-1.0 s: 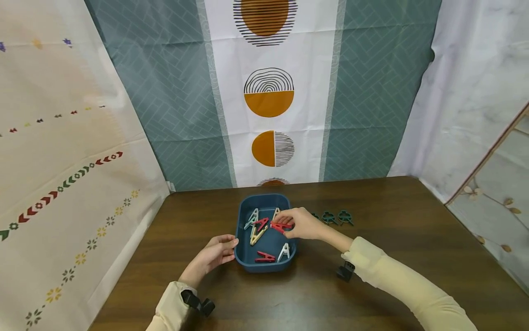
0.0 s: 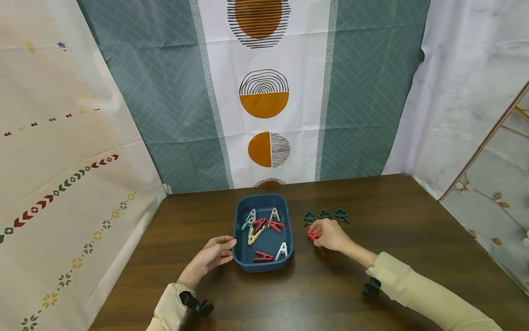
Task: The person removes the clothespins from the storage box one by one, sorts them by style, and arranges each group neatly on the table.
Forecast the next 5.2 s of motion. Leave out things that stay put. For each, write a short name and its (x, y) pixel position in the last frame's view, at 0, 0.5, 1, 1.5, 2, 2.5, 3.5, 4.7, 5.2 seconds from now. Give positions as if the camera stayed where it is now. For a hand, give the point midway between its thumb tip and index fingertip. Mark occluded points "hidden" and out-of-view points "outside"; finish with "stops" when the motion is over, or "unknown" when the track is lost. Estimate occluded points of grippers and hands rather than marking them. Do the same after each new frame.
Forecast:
right hand: (310, 238) (310, 239) (309, 228) (297, 218) (282, 213) (270, 221) (270, 229) (264, 229) (263, 222)

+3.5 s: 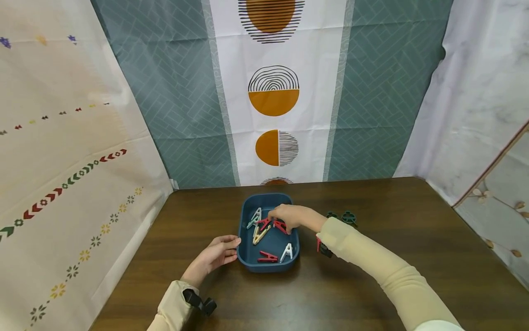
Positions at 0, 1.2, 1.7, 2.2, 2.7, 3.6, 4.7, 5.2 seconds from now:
red clothespin: (280, 226) (276, 223) (278, 217) (288, 219) (298, 224) (326, 234) (334, 241) (334, 241)
right hand: (276, 229) (270, 229) (270, 222) (278, 222) (290, 227) (319, 237) (325, 239) (313, 224)

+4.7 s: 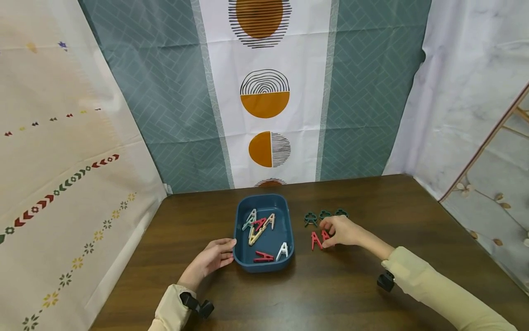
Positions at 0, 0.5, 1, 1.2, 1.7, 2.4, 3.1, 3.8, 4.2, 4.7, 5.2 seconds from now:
right hand: (319, 236) (306, 222) (287, 219) (279, 221) (265, 242) (257, 254) (255, 253) (260, 248) (255, 254) stops

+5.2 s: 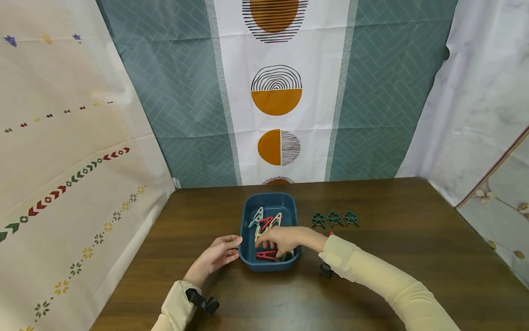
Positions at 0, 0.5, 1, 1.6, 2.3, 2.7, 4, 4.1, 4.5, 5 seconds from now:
red clothespin: (266, 256) (265, 256) (266, 255) (269, 246) (288, 232) (297, 229) (344, 237) stops
right hand: (262, 255) (260, 258) (261, 258) (262, 250) (280, 236) (290, 233) (338, 240) (340, 240) (339, 241) (335, 237)

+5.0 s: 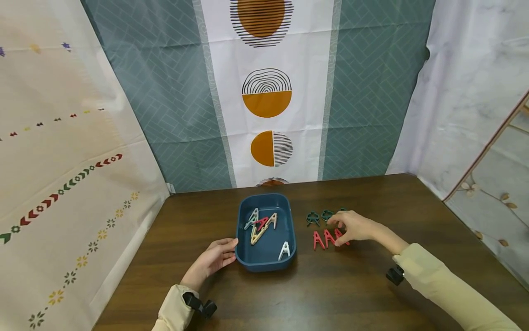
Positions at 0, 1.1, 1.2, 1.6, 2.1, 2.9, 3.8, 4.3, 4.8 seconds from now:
right hand: (329, 234) (282, 216) (279, 216) (268, 219) (259, 225) (255, 223) (255, 225) (254, 221) (264, 221)

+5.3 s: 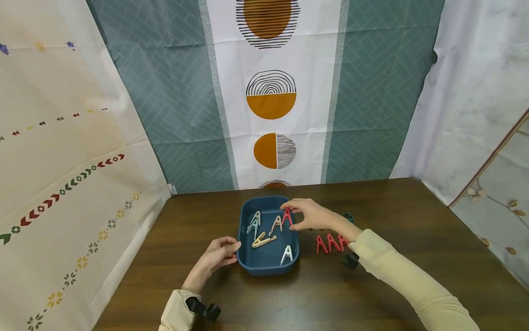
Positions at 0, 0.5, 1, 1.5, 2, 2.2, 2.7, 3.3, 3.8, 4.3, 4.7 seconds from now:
red clothespin: (287, 217) (308, 221) (329, 224) (349, 232) (359, 240) stops
right hand: (283, 219) (305, 223) (325, 224) (346, 230) (355, 238) (354, 239) (340, 226) (306, 224) (281, 229) (277, 251) (274, 246)

